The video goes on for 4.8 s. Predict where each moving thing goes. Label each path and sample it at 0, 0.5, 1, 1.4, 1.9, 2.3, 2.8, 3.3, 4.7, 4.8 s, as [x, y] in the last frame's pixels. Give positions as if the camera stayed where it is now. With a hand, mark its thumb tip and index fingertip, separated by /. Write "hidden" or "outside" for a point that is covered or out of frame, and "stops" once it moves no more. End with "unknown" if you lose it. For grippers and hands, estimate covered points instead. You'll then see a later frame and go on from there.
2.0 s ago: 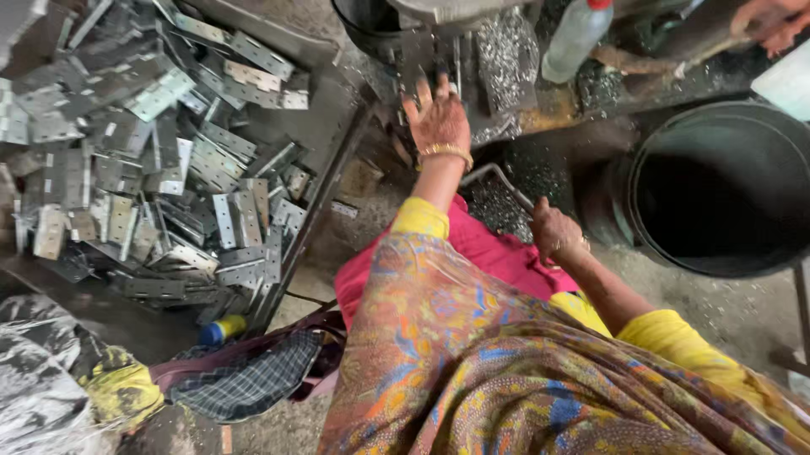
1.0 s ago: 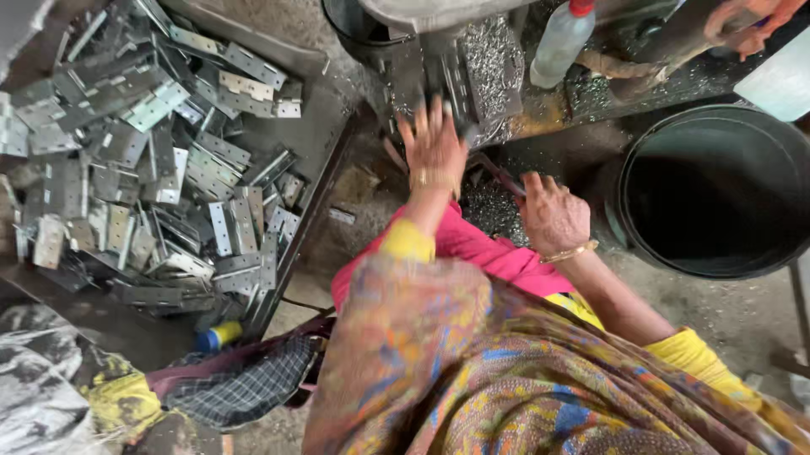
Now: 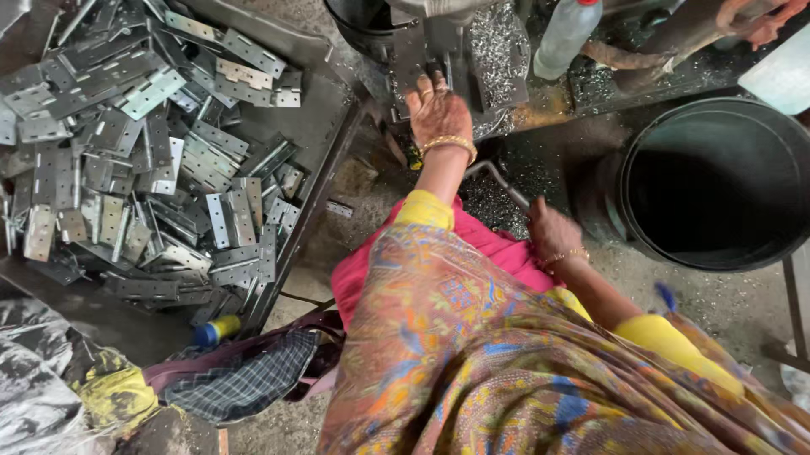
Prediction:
bent metal lever handle: [511, 191] [510, 188] [511, 192] [504, 201] [507, 159] [510, 162] [523, 168] [498, 171] [505, 188] [500, 193]
steel hinge: [229, 219] [229, 219] [229, 219] [229, 219] hidden hidden hidden [446, 56] [431, 56] [428, 47]
left hand: [454, 109]/[448, 100] [455, 93]/[450, 76] [451, 99]/[445, 78] [444, 94]/[440, 76] [246, 194]/[213, 185] [253, 222]/[230, 221] [273, 171]/[254, 155] [470, 123]/[448, 113] [438, 100]/[439, 80] [440, 87]/[440, 71]
right hand: [527, 211]/[538, 206] [525, 216]/[540, 205] [525, 222]/[538, 213] [519, 231]/[531, 219] [522, 174]/[544, 161] [525, 177]/[540, 162] [534, 185]/[550, 176] [517, 200]/[530, 173] [527, 218]/[538, 213] [521, 224]/[530, 218]

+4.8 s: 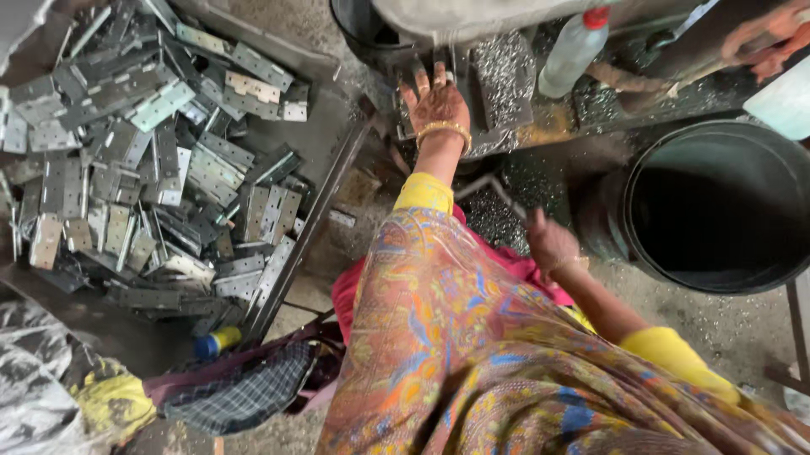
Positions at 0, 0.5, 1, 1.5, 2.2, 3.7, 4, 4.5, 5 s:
bent metal lever handle: [508, 198] [508, 181] [507, 181] [520, 203] [511, 197] [519, 192] [509, 195] [512, 199] [517, 198]
steel hinge: [443, 61] [470, 138] [457, 115] [458, 94] [444, 71] hidden hidden hidden hidden
steel hinge: [271, 214] [271, 214] [271, 214] [271, 214] [271, 214] [266, 195] [426, 122] [463, 129] [462, 110]
left hand: [450, 95]/[450, 79] [462, 161]/[463, 143] [458, 140]/[456, 136] [462, 126]/[457, 115] [452, 119]/[449, 101] [278, 181]/[272, 174] [399, 108]/[389, 89] [444, 151]/[454, 122] [464, 157]/[476, 125]
right hand: [529, 230]/[538, 224] [524, 207]/[536, 194] [530, 202]/[538, 195] [541, 234]/[551, 225] [536, 228]/[542, 215] [543, 221]/[545, 206] [531, 232]/[537, 215] [530, 232]/[539, 217] [541, 225]/[548, 214]

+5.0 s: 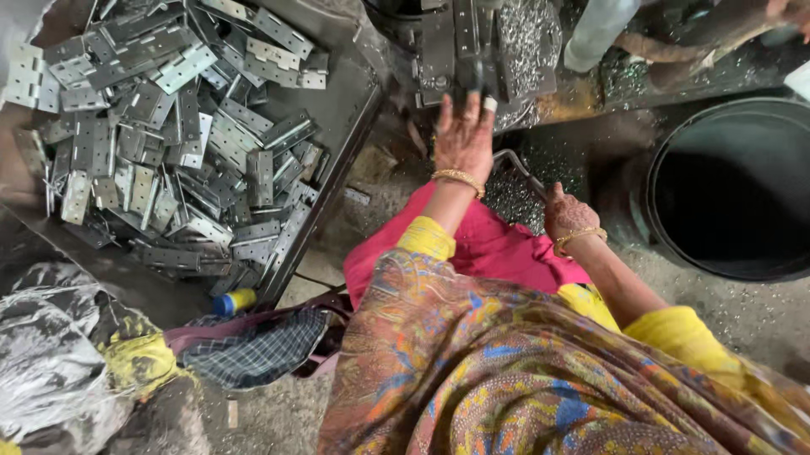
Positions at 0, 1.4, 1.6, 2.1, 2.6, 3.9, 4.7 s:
bent metal lever handle: [526, 176] [527, 171] [523, 169] [519, 179] [521, 157] [528, 174] [524, 182]
steel hinge: [476, 76] [475, 39] [468, 42] [465, 27] [490, 114] [474, 43] [450, 43]
left hand: [475, 131]/[489, 98] [474, 84]/[471, 68] [471, 70]/[463, 51] [471, 65]/[466, 42] [476, 127]/[475, 101] [474, 86]/[473, 79] [470, 67]/[466, 38]
right hand: [550, 204]/[558, 193] [539, 202]/[552, 190] [547, 206]/[556, 192] [543, 203]/[550, 196] [533, 180]/[548, 164] [555, 212]/[563, 200] [547, 213]/[555, 199]

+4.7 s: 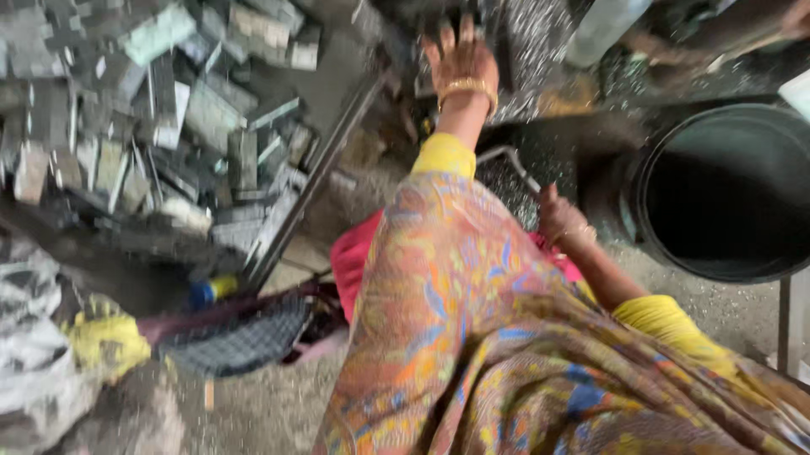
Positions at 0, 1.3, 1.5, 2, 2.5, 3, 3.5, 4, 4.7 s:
bent metal lever handle: [524, 174] [564, 136] [545, 133] [533, 138] [532, 166] [530, 159] [529, 169] [533, 170] [544, 150]
steel hinge: [275, 114] [447, 136] [485, 109] [485, 45] [483, 48] [485, 32] [486, 9] [494, 4] [491, 28]
left hand: [480, 50]/[477, 19] [433, 134]/[434, 105] [477, 113]/[493, 88] [489, 79]/[487, 52] [485, 79]/[481, 63] [481, 74]/[478, 58] [487, 51]/[483, 33] [484, 49]/[482, 30] [519, 66]/[517, 66]
right hand: [545, 207]/[553, 193] [481, 145]/[486, 124] [532, 128]/[552, 98] [564, 164]/[571, 145] [553, 185]/[559, 186] [545, 195]/[560, 191] [542, 196]/[555, 190] [544, 194]/[551, 189] [540, 172]/[560, 152]

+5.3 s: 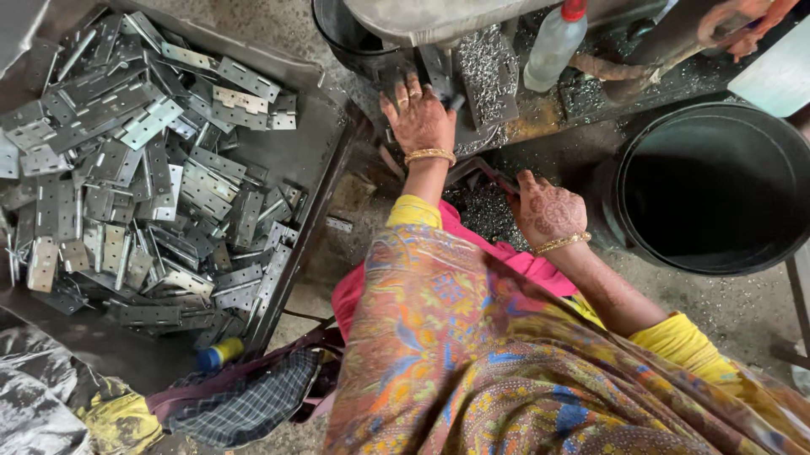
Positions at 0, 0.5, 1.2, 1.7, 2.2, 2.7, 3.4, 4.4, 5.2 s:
bent metal lever handle: [500, 181] [493, 177] [513, 163] [512, 201] [512, 201] [490, 193] [502, 202] [491, 211] [474, 218]
steel hinge: [437, 78] hidden hidden [398, 154] [426, 164] [441, 130] [431, 98] [422, 81] [350, 133]
left hand: [445, 98]/[422, 84] [390, 103]/[370, 83] [394, 51]/[388, 30] [382, 155]/[376, 126] [413, 155]/[413, 124] [436, 151]/[448, 128] [439, 130]/[434, 124] [429, 112]/[424, 96] [378, 157]/[362, 135]
right hand: [510, 199]/[524, 183] [503, 197]/[518, 174] [513, 185]/[530, 173] [424, 176]/[418, 173] [444, 171]/[447, 167] [486, 167]/[510, 120] [515, 216]/[528, 211] [512, 230]/[520, 218] [519, 216]/[527, 198]

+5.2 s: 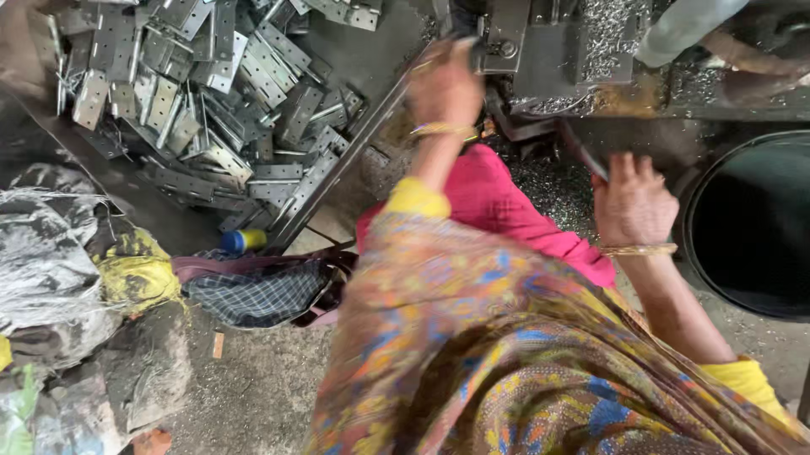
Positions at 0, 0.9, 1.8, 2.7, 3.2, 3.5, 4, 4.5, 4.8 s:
bent metal lever handle: [582, 154] [586, 121] [638, 109] [594, 160] [592, 154] [587, 168] [621, 131] [614, 134] [590, 164]
steel hinge: [453, 38] [412, 31] stops
steel hinge: [299, 111] [322, 80] [561, 42] [556, 2] outside outside [582, 77] [544, 58] [556, 16]
left hand: [471, 76]/[465, 45] [335, 70]/[317, 66] [550, 101]/[562, 78] [551, 46]/[549, 24] [548, 45]/[551, 18] [553, 33]/[555, 4] [561, 80]/[570, 63] [540, 83]/[537, 71] [555, 63]/[552, 47]
right hand: [599, 183]/[616, 166] [629, 143]/[636, 144] [611, 137]/[629, 129] [588, 201]/[600, 195] [590, 198]/[605, 191] [581, 211]/[598, 192] [596, 170]/[615, 157] [606, 169]/[615, 161] [595, 209]/[608, 203]

